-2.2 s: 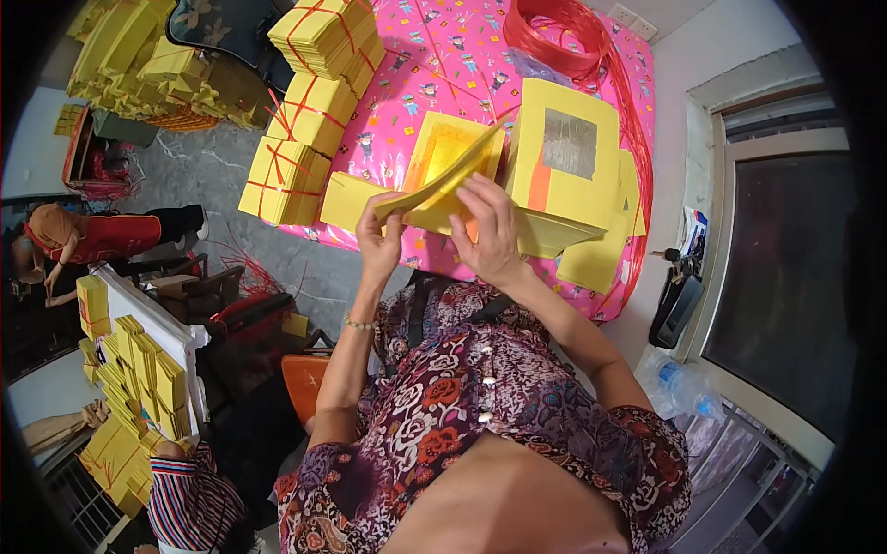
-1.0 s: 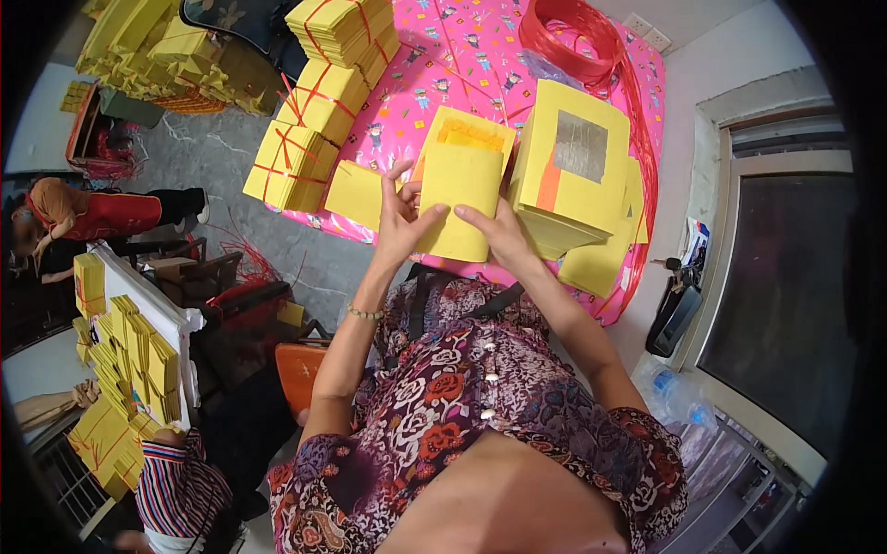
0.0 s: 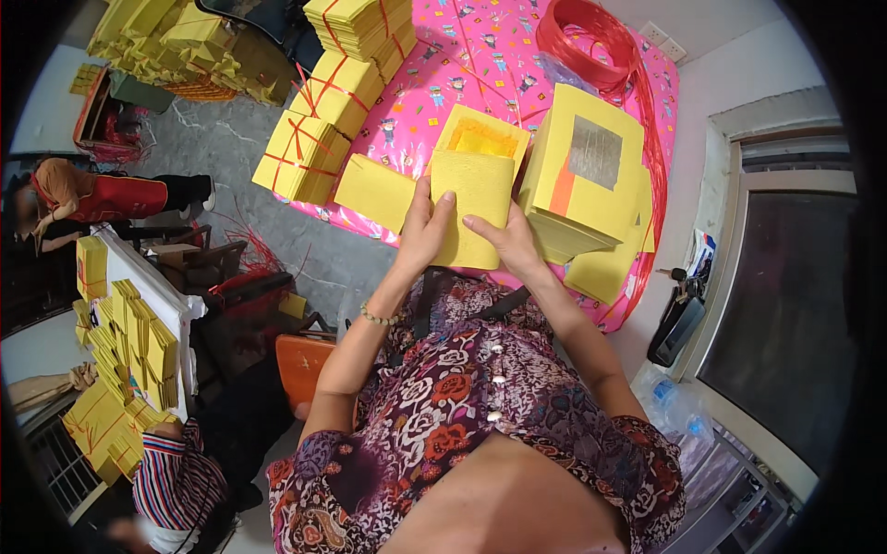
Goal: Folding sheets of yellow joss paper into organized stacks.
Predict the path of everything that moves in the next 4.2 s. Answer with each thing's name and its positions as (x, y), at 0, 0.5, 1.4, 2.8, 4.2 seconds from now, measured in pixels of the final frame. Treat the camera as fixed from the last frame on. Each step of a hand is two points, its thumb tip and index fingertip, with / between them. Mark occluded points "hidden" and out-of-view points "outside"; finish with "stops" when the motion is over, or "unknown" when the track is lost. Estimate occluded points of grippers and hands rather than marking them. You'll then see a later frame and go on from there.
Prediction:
batch of yellow gold-foil joss paper: (468, 206) (469, 207) (460, 217) (417, 223) (367, 195)
left hand: (451, 191)/(451, 175) (449, 196)/(446, 177) (437, 203)/(436, 191) (390, 216)/(386, 203) (349, 202)/(343, 193)
right hand: (467, 219)/(470, 193) (468, 220)/(471, 193) (481, 194)/(472, 190) (443, 241)/(436, 240) (486, 234)/(487, 225)

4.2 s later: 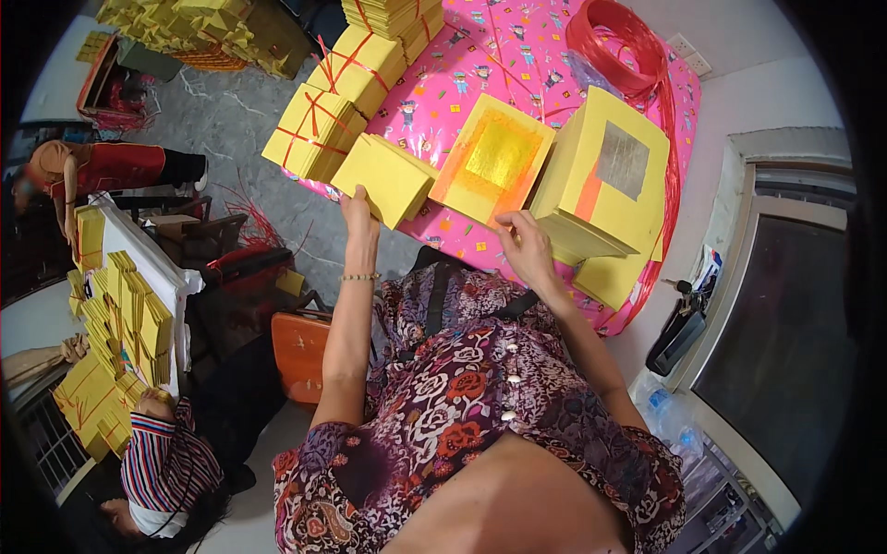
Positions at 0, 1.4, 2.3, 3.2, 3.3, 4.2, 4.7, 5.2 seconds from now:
left hand: (360, 184)/(354, 174) (374, 189)/(359, 192) (443, 204)/(445, 199) (448, 202)/(444, 201) (448, 202)/(444, 200) (455, 202)/(445, 200) (459, 204)/(447, 200) (469, 204)/(460, 194)

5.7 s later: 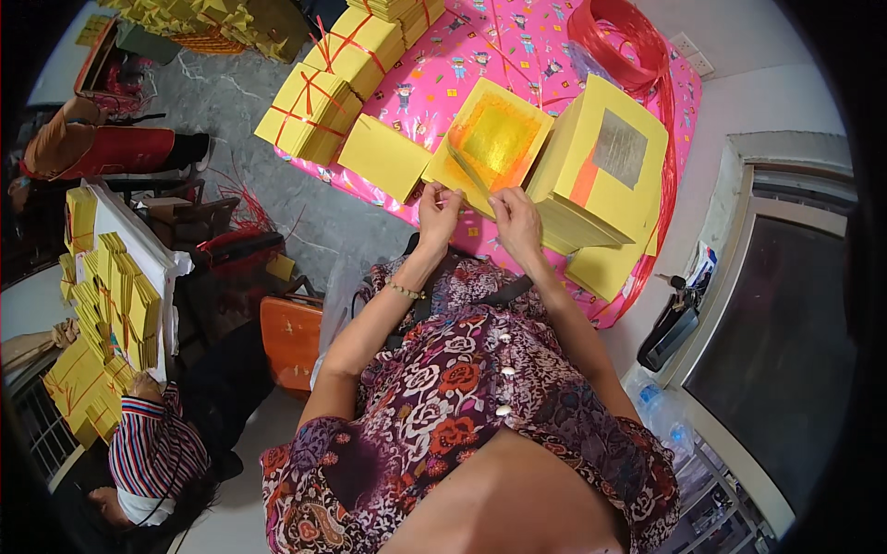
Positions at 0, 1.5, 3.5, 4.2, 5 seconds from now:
left hand: (458, 190)/(451, 189) (466, 194)/(464, 187) (468, 183)/(464, 177) (454, 186)/(419, 168) (468, 180)/(457, 165)

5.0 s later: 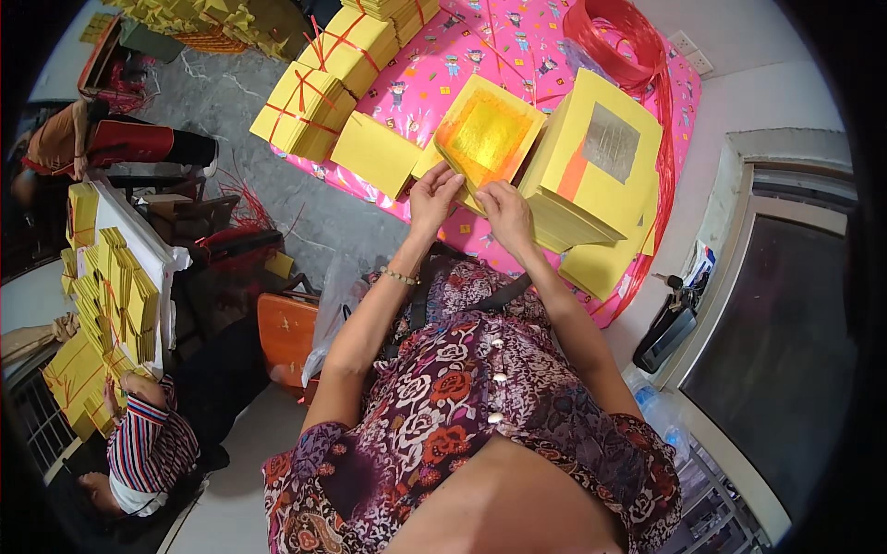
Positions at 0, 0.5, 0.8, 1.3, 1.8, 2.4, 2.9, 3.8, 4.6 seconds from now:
batch of yellow gold-foil joss paper: (488, 136) (485, 134) (485, 137) (479, 154) (454, 177) (468, 173) (463, 173) (465, 176) (473, 184)
left hand: (460, 176)/(449, 162) (435, 187)/(418, 171) (437, 172)/(447, 139) (436, 165)/(440, 155) (438, 197)/(451, 173) (446, 175)/(430, 145) (430, 148)/(450, 156) (435, 150)/(454, 160) (456, 176)/(454, 158)

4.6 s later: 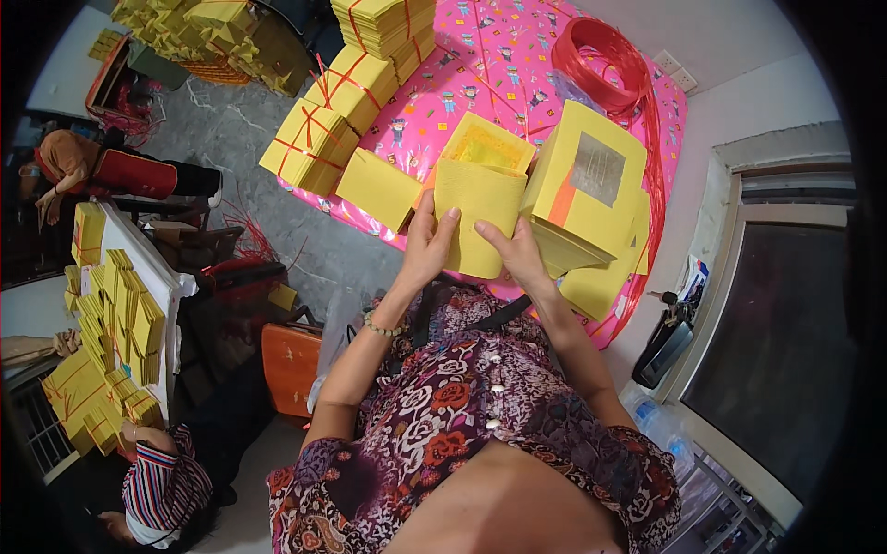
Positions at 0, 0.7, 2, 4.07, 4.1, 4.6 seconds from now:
batch of yellow gold-foil joss paper: (474, 216) (476, 220) (450, 244) (373, 193) (374, 191) (379, 188)
left hand: (458, 209)/(455, 192) (460, 213)/(457, 194) (432, 235)/(428, 210) (356, 200)/(354, 190) (356, 197)/(354, 187) (368, 194)/(363, 193)
right hand: (478, 225)/(477, 205) (480, 226)/(477, 207) (473, 234)/(464, 237) (481, 247)/(478, 240) (482, 247)/(480, 240) (480, 247)/(486, 230)

